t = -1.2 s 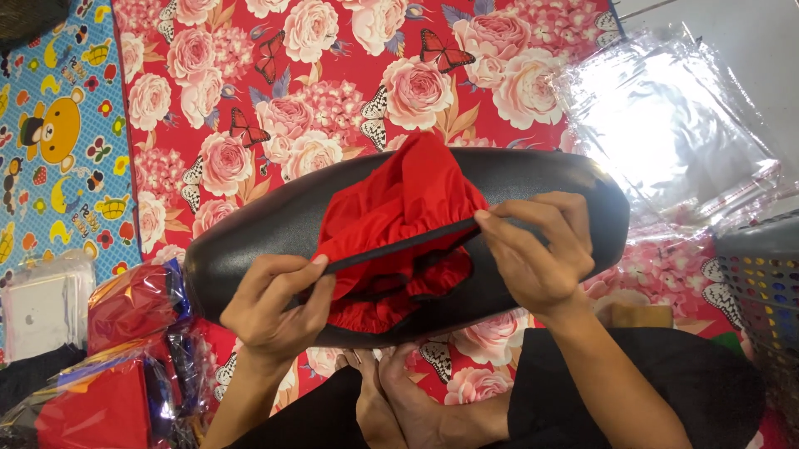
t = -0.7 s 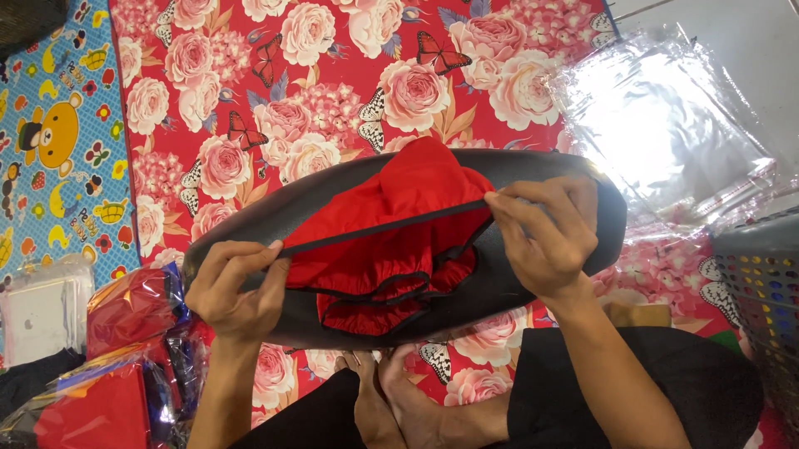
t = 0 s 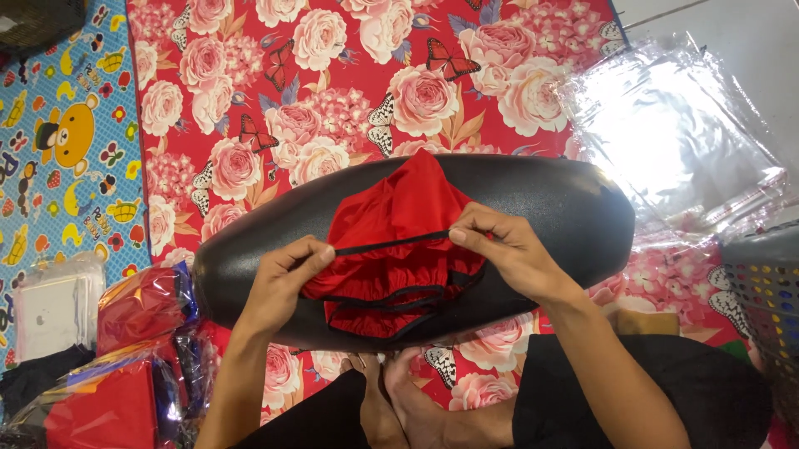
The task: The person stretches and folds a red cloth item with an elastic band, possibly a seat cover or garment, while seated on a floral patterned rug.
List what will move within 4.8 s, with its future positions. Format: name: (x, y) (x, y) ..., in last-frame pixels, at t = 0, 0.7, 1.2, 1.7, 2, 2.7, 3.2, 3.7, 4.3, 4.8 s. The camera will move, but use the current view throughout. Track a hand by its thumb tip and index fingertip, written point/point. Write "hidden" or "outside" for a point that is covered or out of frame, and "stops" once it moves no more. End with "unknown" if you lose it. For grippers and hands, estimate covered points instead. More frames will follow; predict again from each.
red fabric seat cover with black elastic trim: (402, 244) (401, 243) (407, 231) (411, 236) (412, 243) (404, 250) (403, 251) (407, 257) (397, 257) (339, 241)
left hand: (328, 248)/(337, 265) (334, 252)/(332, 249) (404, 290)/(395, 283) (333, 276)/(332, 278) (322, 258)/(323, 272) (314, 247)/(311, 251) (319, 248)/(315, 242) (320, 247)/(327, 265) (304, 256)/(307, 245) (107, 280)/(95, 281)
right hand: (455, 230)/(447, 247) (453, 232)/(451, 230) (421, 285)/(423, 287) (494, 228)/(492, 232) (479, 231)/(478, 242) (455, 234)/(455, 224) (460, 247)/(442, 226) (462, 219)/(449, 247) (458, 258)/(437, 234) (610, 205)/(587, 198)

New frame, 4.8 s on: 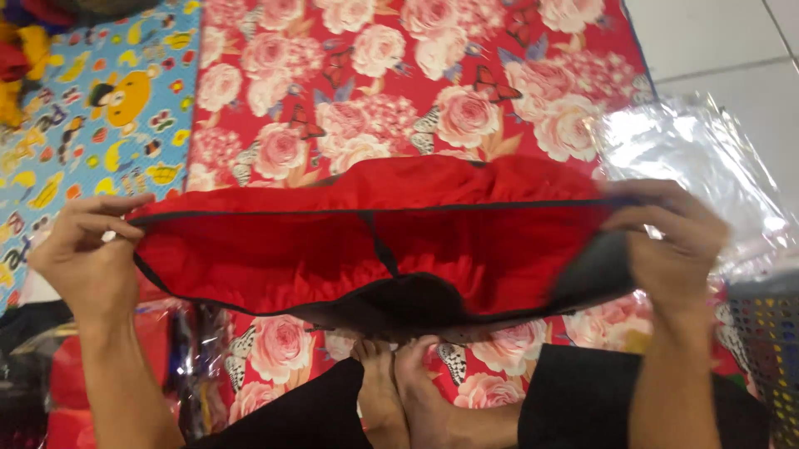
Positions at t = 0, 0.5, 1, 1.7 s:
red fabric seat cover with black elastic trim: (381, 231) (484, 200) (381, 210) (407, 222)
left hand: (141, 240)/(134, 237) (168, 236)/(172, 226) (132, 254)/(114, 210) (214, 282)/(182, 222)
right hand: (631, 231)/(613, 221) (567, 387)/(547, 364) (758, 191)/outside (777, 226)/outside

